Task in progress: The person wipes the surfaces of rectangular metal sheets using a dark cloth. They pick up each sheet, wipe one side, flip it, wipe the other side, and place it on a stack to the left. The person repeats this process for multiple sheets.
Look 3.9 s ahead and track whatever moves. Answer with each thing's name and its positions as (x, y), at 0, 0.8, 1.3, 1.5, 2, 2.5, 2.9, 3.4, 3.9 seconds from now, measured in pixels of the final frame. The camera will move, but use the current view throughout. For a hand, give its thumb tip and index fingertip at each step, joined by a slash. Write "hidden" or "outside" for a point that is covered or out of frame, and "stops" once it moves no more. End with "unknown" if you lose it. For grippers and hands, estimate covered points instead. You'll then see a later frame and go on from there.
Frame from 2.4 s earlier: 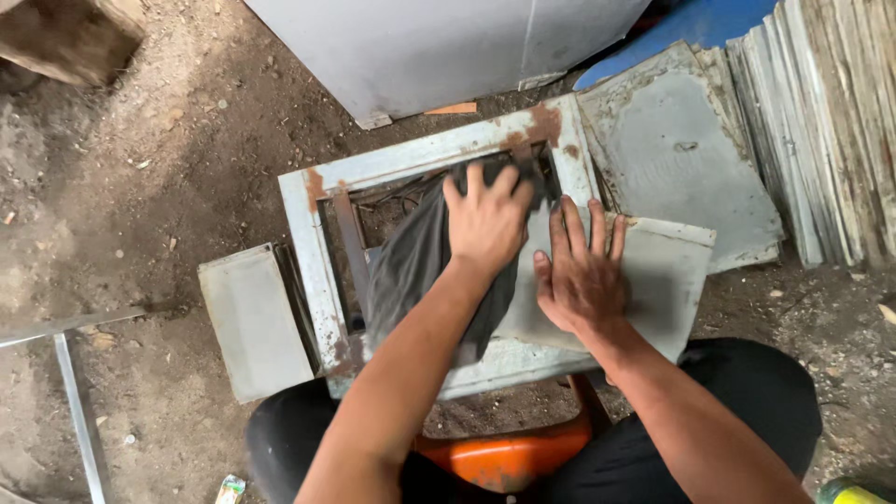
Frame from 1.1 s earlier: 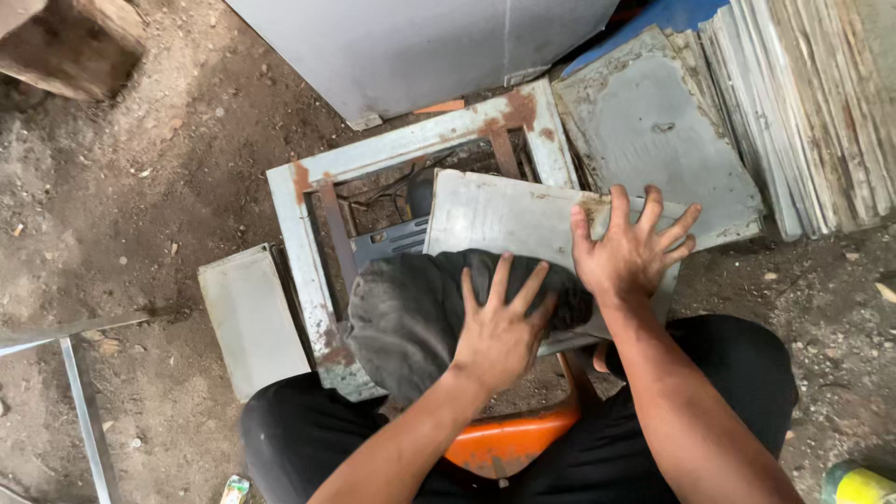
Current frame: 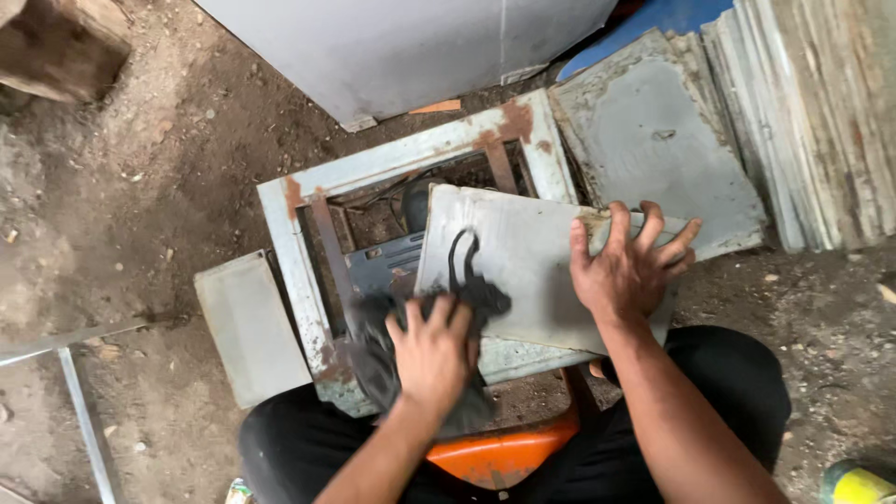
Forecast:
dark gray cloth: (413, 350) (445, 295) (172, 306) (25, 316) (397, 317) (400, 322) (346, 327) (322, 330) (307, 326)
pale metal sheet with rust spot: (546, 273) (558, 264) (470, 249) (492, 297) (522, 276) (515, 272) (511, 277) (512, 276) (501, 276)
left hand: (478, 334)/(473, 300) (484, 225)/(474, 197) (19, 285)/(60, 261) outside (511, 347)/(513, 306) (521, 326)/(525, 296) (443, 325)/(433, 306) (411, 335)/(397, 319) (356, 311)/(341, 304)
right hand: (576, 229)/(615, 209) (586, 219)/(626, 206) (591, 271)/(601, 266) (533, 360)/(525, 355) (542, 245)/(566, 202) (543, 244)/(563, 207) (540, 246)/(560, 208) (539, 246)/(561, 209) (532, 248)/(565, 207)

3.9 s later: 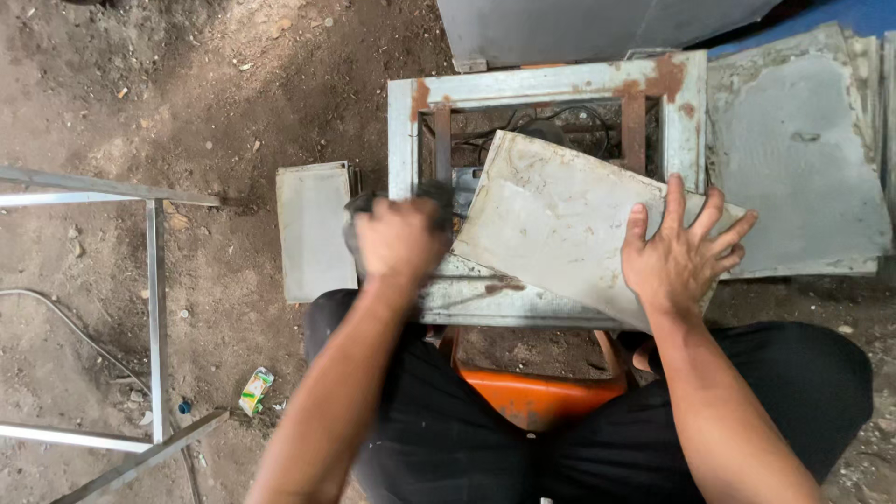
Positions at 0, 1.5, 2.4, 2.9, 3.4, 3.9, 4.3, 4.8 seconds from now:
dark gray cloth: (392, 231) (480, 158) (513, 227) (506, 225) (516, 165) (538, 135) (522, 156) (529, 186)
pale metal sheet with rust spot: (591, 235) (593, 196) (618, 178) (606, 177) (609, 169) (613, 173) (612, 165) (615, 159)
left hand: (441, 230)/(427, 220) (558, 148)/(566, 131) (565, 301)/(579, 281) (559, 309)/(572, 290) (589, 208)/(596, 193) (630, 133)/(636, 122) (607, 177)/(614, 168) (607, 238)/(617, 225)
right hand: (637, 213)/(680, 182) (638, 229)/(672, 191) (648, 220)/(687, 183) (649, 216)/(687, 179) (656, 213)/(689, 178) (661, 209)/(693, 174) stops

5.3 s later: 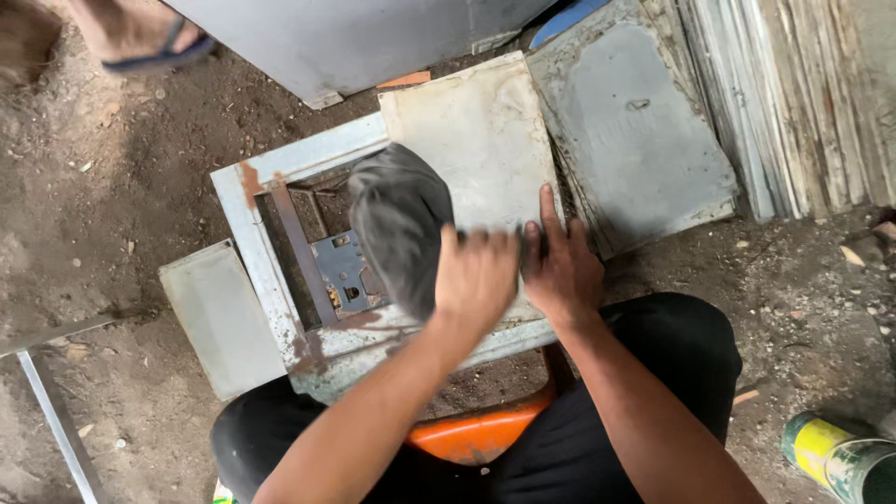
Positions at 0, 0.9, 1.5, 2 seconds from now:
dark gray cloth: (406, 231) (324, 305) (365, 197) (376, 220)
pale metal sheet with rust spot: (473, 193) (468, 248) (482, 257) (488, 267)
left hand: (502, 242)/(499, 232) (339, 300)/(326, 290) (444, 131)/(442, 117) (474, 144)/(475, 135)
right hand: (530, 229)/(548, 189) (511, 262)/(541, 199) (538, 254)/(546, 210) (539, 254)/(548, 213)

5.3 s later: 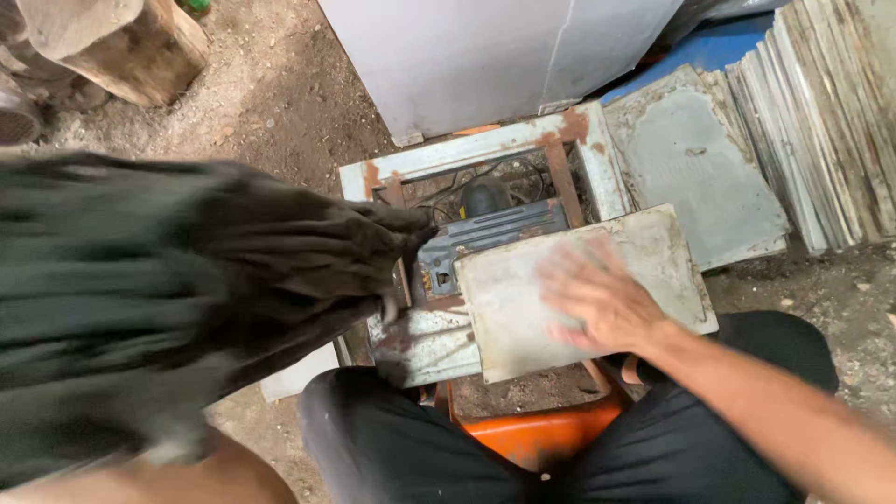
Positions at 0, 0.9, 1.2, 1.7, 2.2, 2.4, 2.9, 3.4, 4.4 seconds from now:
dark gray cloth: hidden (425, 270) (431, 301) (423, 280) (400, 252) (422, 283) (417, 283) (406, 228) (417, 255)
pale metal sheet with rust spot: (585, 291) (543, 297) (536, 294) (532, 290) (537, 285) (532, 287) (534, 283) (570, 297) (620, 266)
right hand: (554, 335)/(550, 295) (548, 263)/(551, 211) (548, 259)/(540, 215) (528, 257)/(523, 224) (530, 251)/(522, 220) (529, 253)/(521, 218) (531, 255)/(521, 218) (536, 289)/(510, 255) (538, 243)/(547, 207)

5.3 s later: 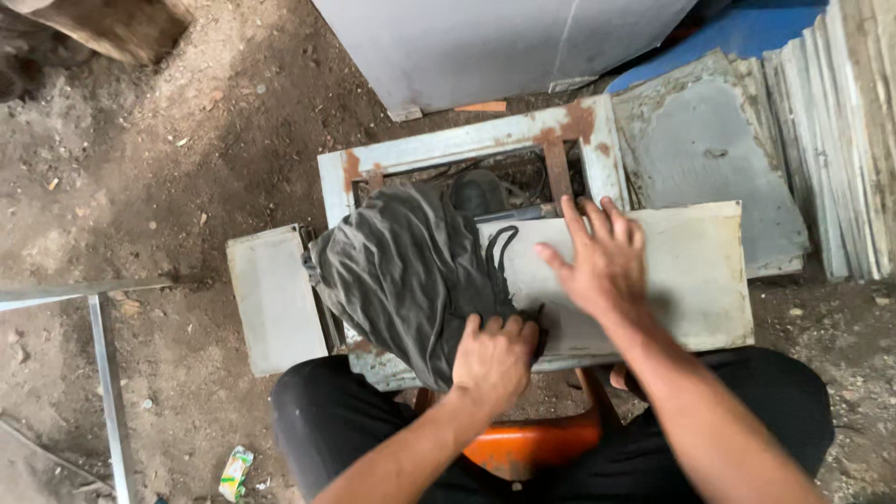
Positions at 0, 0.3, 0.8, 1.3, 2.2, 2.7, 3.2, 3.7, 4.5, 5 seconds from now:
dark gray cloth: (413, 277) (410, 265) (398, 255) (387, 259) (406, 261) (420, 293) (565, 274) (538, 270) (553, 239) (614, 296)
pale metal sheet with rust spot: (613, 283) (615, 280) (611, 277) (612, 276) (611, 275) (606, 272) (592, 259) (589, 266) (592, 261) (583, 251)
left hand: (519, 349)/(521, 332) (520, 263)/(522, 252) (494, 243)/(495, 231) (467, 255)/(469, 242) (515, 255)/(518, 240) (512, 380)/(503, 344) (593, 325)/(567, 268) (573, 305)/(568, 278) (564, 260)/(539, 245) (642, 339)/(631, 309)
right hand: (543, 240)/(567, 198) (559, 239)/(561, 206) (562, 233)/(561, 202) (562, 231)/(563, 198) (561, 230)/(562, 199) (620, 214)/(670, 180) (658, 254)/(721, 251) (659, 260)/(719, 262) (663, 261)/(707, 263) (664, 256)/(700, 257)

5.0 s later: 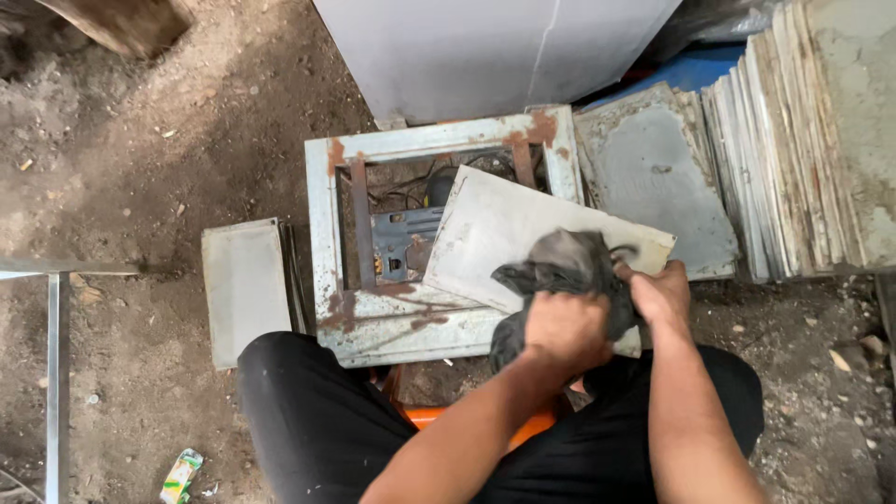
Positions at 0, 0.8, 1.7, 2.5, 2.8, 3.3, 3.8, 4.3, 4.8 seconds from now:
dark gray cloth: (567, 287) (329, 237) (405, 288) (405, 288) (405, 288) (405, 288) (405, 288) (405, 288) (381, 275)
pale metal sheet with rust spot: (546, 259) (494, 271) (685, 95) (201, 317) (240, 299) (246, 292) (247, 285) stops
gray metal sheet with crusty edges: (658, 186) (658, 186) (658, 186) (658, 186) (658, 186) (658, 186) (658, 186) (673, 211) (751, 130)
left hand: (591, 329)/(583, 303) (360, 262)/(342, 224) (406, 229)/(397, 209) (185, 382)/(184, 383) (213, 351)/(210, 369) (249, 332)/(255, 343) (158, 274)/(164, 264) (353, 265)/(358, 250) (383, 272)/(367, 246)
right hand: (615, 261)/(648, 265) (585, 342)/(550, 334) (783, 134)/(787, 131) (232, 243)/(232, 224) (334, 195)/(341, 191) (617, 199)/(628, 200) (719, 240)/(727, 279) (671, 270)/(671, 305) (787, 185)/(810, 201)

